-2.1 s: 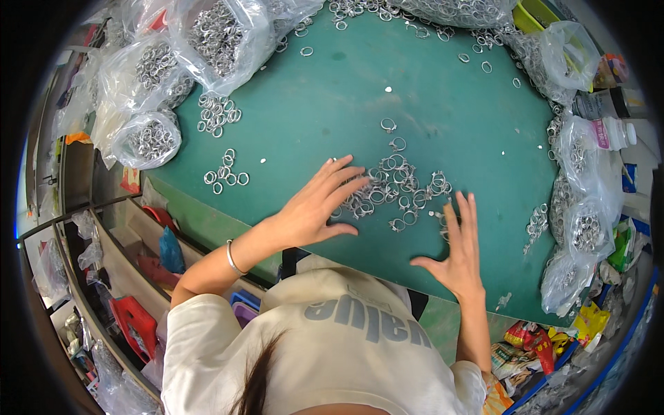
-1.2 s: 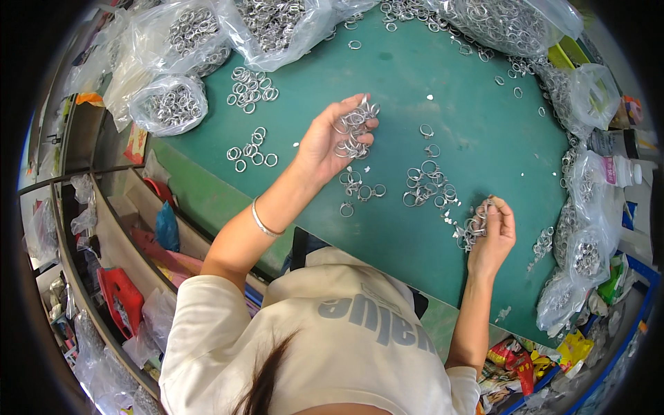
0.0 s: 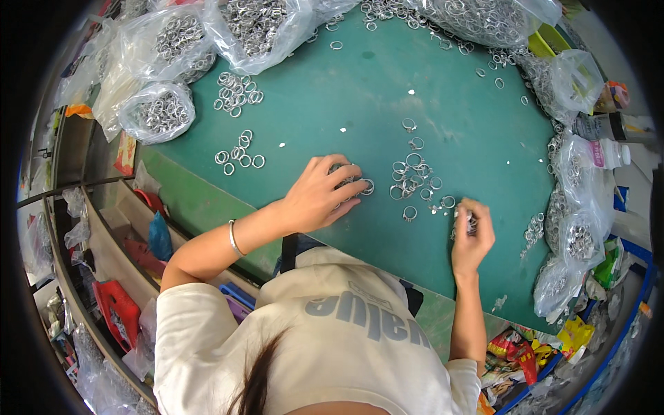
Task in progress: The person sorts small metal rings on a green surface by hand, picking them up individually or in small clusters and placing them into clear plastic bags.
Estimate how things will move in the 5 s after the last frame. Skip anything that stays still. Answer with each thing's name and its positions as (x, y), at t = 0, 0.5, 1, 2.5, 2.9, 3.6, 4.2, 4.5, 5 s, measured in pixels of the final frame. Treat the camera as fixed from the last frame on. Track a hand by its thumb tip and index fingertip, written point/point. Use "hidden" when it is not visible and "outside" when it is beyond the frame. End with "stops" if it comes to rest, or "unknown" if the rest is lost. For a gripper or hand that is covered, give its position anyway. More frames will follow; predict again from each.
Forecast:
handful of silver rings: (342, 183) (346, 167) (331, 146) hidden hidden hidden hidden hidden hidden
handful of silver rings: (468, 223) (500, 223) (475, 228) hidden hidden hidden hidden hidden hidden
small cluster of silver rings: (413, 176) (413, 176) (413, 176) (413, 176) (413, 176) (412, 177) (420, 186) (414, 192) (440, 204)
left hand: (350, 204)/(365, 185) (354, 165)/(360, 158) (332, 120)/(344, 120) outside (444, 52)/(459, 26) (404, 167)/(426, 135) (379, 181)/(394, 167) (364, 175)/(375, 152) (344, 171)/(358, 157)
right hand: (461, 209)/(465, 201) (519, 213)/(513, 203) (472, 214)/(480, 206) outside (529, 134)/(531, 115) (437, 187)/(443, 173) (429, 199)/(429, 169) (412, 201)/(413, 173) (437, 213)/(437, 188)

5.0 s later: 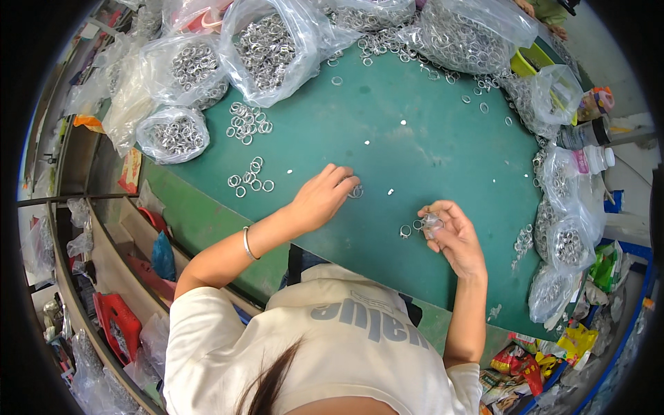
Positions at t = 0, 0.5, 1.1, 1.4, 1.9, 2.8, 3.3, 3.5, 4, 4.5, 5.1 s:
large clear plastic bag of rings: (469, 36) (469, 36) (469, 36) (469, 36) (469, 36) (469, 36) (473, 33) (472, 33) (474, 23) stops
small cluster of silver rings: (431, 222) (417, 238) (355, 216) (357, 264) (366, 249) (454, 21) hidden hidden hidden hidden hidden
left hand: (345, 196)/(357, 183) (362, 214)/(373, 199) (364, 202)/(370, 207) (372, 236)/(380, 259) (381, 250)/(377, 235) outside/(470, 11) (469, 26)/(461, 23) (482, 17)/(485, 16) (513, 88)/(524, 70) (480, 146)/(462, 174) (475, 148)/(474, 177)
right hand: (429, 230)/(428, 208) (410, 234)/(413, 217) (395, 239)/(398, 230) (385, 254)/(382, 243) (406, 234)/(408, 218) (500, 31)/(513, 13) (489, 61)/(482, 35) (489, 60)/(483, 35) (538, 107)/(519, 80) (480, 180)/(472, 180) (486, 196)/(472, 166)

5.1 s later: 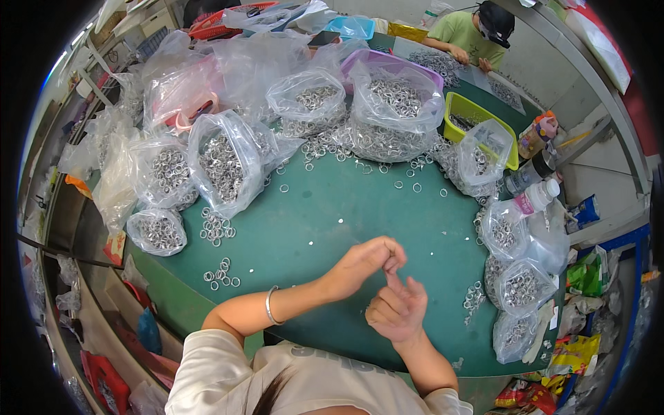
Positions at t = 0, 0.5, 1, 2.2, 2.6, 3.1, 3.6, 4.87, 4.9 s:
large clear plastic bag of rings: (394, 112) (394, 112) (390, 115) (398, 113) (438, 110) (445, 107) (438, 104) (401, 116) (400, 114)
large pile of silver rings: hidden hidden hidden (345, 132) (373, 145) (387, 151) (382, 171) (376, 221) (376, 222)
left hand: (384, 244)/(392, 265) (381, 214)/(390, 198) (371, 87)/(362, 84) (389, 42)/(387, 43) (363, 137)/(365, 129) (404, 154)/(399, 132) (366, 124)/(360, 108) (373, 229)/(377, 212) (375, 226)/(379, 209)
right hand: (411, 275)/(391, 255) (386, 262)/(376, 231) (410, 110)/(415, 101) (444, 88)/(440, 91) (494, 105)/(492, 99) (502, 103)/(498, 102) (493, 100)/(493, 96) (431, 95)/(431, 93) (429, 94)/(430, 93)

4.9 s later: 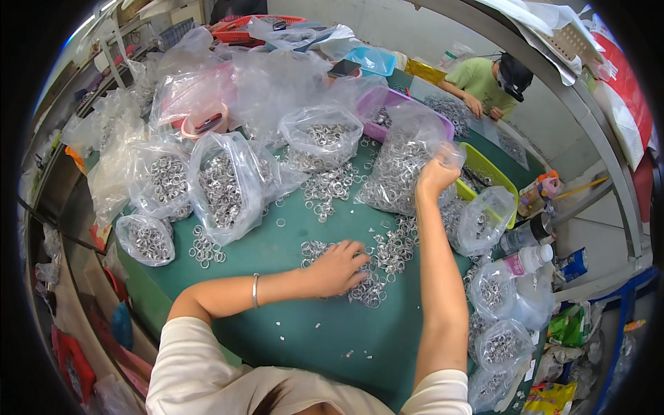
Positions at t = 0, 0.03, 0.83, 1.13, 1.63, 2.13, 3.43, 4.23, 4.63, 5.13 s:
large clear plastic bag of rings: (407, 166) (406, 165) (411, 167) (411, 167) (408, 169) (402, 156) (396, 180) stops
large pile of silver rings: (365, 268) (366, 269) (348, 279) (344, 292) (344, 292) (344, 292) (336, 301) (335, 299) (329, 294) (325, 286)
left hand: (361, 275)/(367, 258) (364, 272)/(370, 255) (346, 285)/(363, 279) (375, 224)/(372, 193) (382, 124)/(380, 121) (366, 105)/(370, 98) (329, 237)/(332, 221) (299, 285)/(311, 273) (301, 333)/(321, 324) (312, 322)/(321, 311)
right hand: (439, 147)/(440, 144) (437, 146)/(439, 144) (367, 276)/(372, 261) (415, 253)/(423, 247) (439, 141)/(447, 140) (448, 157)/(448, 147) (371, 326)/(380, 306) (388, 330)/(393, 322) (371, 322)/(372, 317) (388, 336)/(390, 326)

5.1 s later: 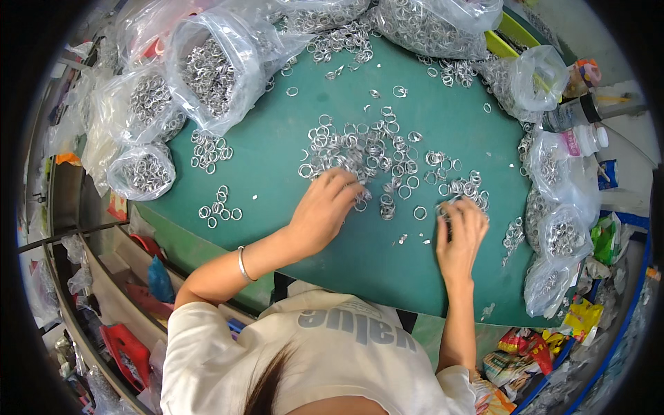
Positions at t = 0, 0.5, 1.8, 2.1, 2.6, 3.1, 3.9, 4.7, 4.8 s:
large pile of silver rings: (363, 156) (359, 155) (346, 155) stops
left hand: (353, 206)/(363, 189) (349, 205)/(358, 194) (354, 212)/(363, 200) (374, 242)/(384, 231) (373, 247)/(390, 236) (366, 257)/(386, 245) (338, 210)/(338, 200) (343, 245)/(361, 219) (359, 263)/(376, 240)
right hand: (444, 218)/(446, 204) (425, 223)/(428, 208) (393, 250)/(395, 243) (424, 215)/(428, 208) (442, 235)/(451, 226) (430, 218)/(438, 208) (392, 221)/(393, 200) (373, 274)/(388, 242) (370, 272)/(378, 245)

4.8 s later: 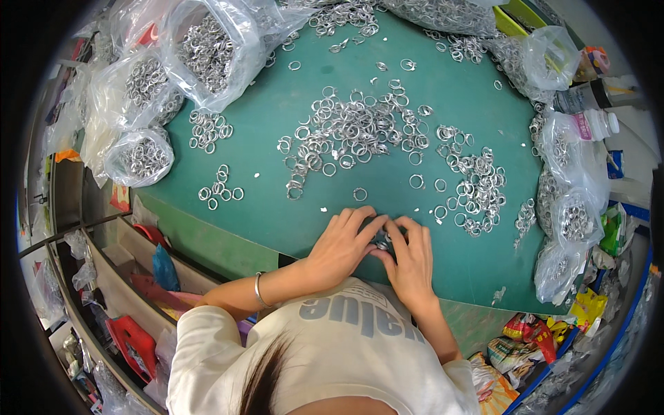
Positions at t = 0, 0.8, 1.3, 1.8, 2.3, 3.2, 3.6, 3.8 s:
large pile of silver rings: (353, 127) (353, 127) (353, 127) (379, 136) (378, 133) (385, 138) stops
single silver ring: hidden hidden hidden (485, 188) (485, 188) (444, 241) (442, 250) (442, 253)
left hand: (367, 243)/(385, 218) (426, 267)/(436, 261) (458, 202)/(479, 191) (436, 203)/(462, 191) (433, 164)/(447, 156) (426, 244)/(433, 238) (425, 261)/(429, 253) (427, 265)/(430, 259)
right hand: (379, 252)/(388, 224) (483, 256)/(491, 248) (458, 223)/(484, 195) (486, 224)/(491, 211) (475, 197)/(485, 183) (436, 244)/(450, 231) (434, 256)/(438, 237) (431, 258)/(434, 238)

